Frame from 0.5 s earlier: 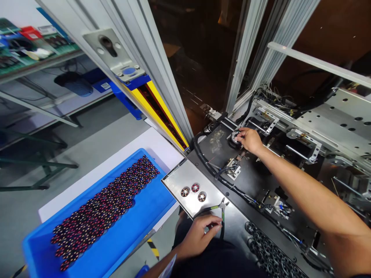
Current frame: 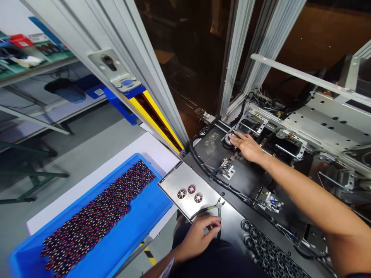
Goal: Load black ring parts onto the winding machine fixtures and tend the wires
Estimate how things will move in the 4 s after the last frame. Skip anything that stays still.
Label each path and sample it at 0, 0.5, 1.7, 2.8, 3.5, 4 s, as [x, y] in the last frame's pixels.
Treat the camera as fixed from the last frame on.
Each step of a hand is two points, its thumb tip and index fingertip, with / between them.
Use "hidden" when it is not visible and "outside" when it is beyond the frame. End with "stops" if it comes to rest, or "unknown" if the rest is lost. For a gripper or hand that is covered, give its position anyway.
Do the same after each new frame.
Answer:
black ring part: hidden hidden outside [268, 166] [263, 161] [262, 162]
left hand: [219, 228]/[222, 223] [237, 250]/[245, 243] outside [237, 247]/[246, 233] [248, 248]/[245, 241] [250, 274]/[257, 270]
right hand: [238, 146]/[230, 140] [302, 231]/[315, 228] outside [275, 170]/[272, 172] [266, 163]/[266, 168] [263, 164]/[265, 167]

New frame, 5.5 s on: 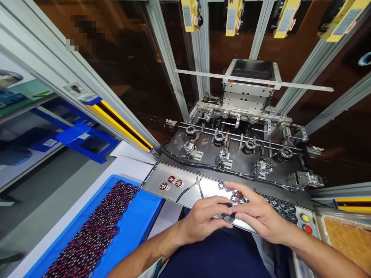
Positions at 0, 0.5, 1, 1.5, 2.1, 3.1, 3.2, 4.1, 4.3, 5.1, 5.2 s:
black ring part: [228, 215] [234, 216] [250, 144] stops
black ring part: hidden hidden [235, 198] [235, 198] [232, 198] [228, 194] [230, 196] [278, 149] [288, 151] [284, 153] [285, 153]
left hand: [230, 228]/[231, 214] [236, 228]/[235, 213] [227, 204]/[228, 200] [232, 207]/[233, 200] [234, 204]/[232, 200] [230, 208]/[226, 187] [231, 204]/[227, 189] [231, 199]/[229, 180] [220, 208]/[214, 196] [217, 205]/[212, 195] [217, 206]/[212, 195]
right hand: [240, 217]/[226, 215] [243, 220]/[242, 229] [254, 142]/[253, 145] [252, 143]/[254, 148] [250, 145]/[253, 149] [235, 198]/[228, 188] [238, 201]/[234, 190] [281, 154]/[276, 159] [292, 151]/[288, 151] [287, 155]/[286, 157] [287, 155]/[286, 156]

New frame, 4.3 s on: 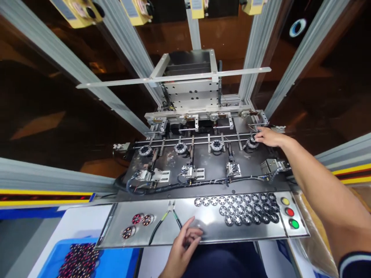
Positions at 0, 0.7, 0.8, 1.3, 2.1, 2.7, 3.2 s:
left hand: [196, 235]/[191, 219] [192, 233]/[188, 218] [193, 233]/[188, 218] [195, 231]/[193, 214] [184, 238]/[189, 230] [165, 235]/[171, 228] [103, 184]/[107, 175]
right hand: [257, 139]/[254, 139] [254, 143]/[255, 145] [254, 143]/[254, 144] [267, 153]/[253, 144] [233, 146]/[216, 146] [194, 149]/[177, 148] [191, 148]/[176, 148]

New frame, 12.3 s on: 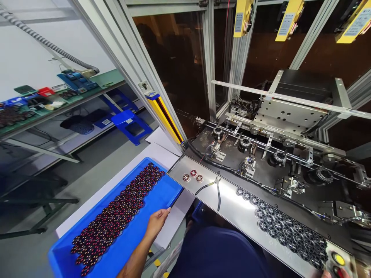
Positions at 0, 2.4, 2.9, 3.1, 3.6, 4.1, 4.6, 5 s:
green-handled wire cutters: [213, 186] [213, 186] [213, 186] [213, 186] [213, 186] [217, 184] [228, 191] [230, 138]
left hand: [171, 208]/[166, 217] [167, 207]/[164, 215] [167, 207]/[163, 216] [168, 207]/[163, 216] [119, 213]/[114, 227] [148, 218]/[146, 230] [151, 212]/[148, 226] [149, 213]/[144, 229]

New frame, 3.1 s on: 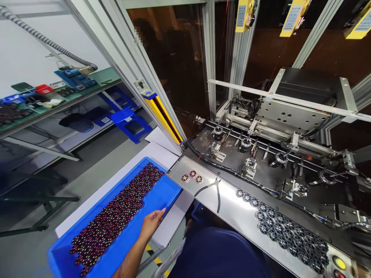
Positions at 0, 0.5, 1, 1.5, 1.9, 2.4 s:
green-handled wire cutters: [213, 188] [213, 188] [216, 186] [228, 195] [230, 139] [224, 140]
left hand: [167, 209]/[162, 218] [115, 218]/[110, 232] [146, 221]/[144, 233] [149, 215]/[146, 229] [147, 216]/[142, 232] [146, 213]/[141, 231]

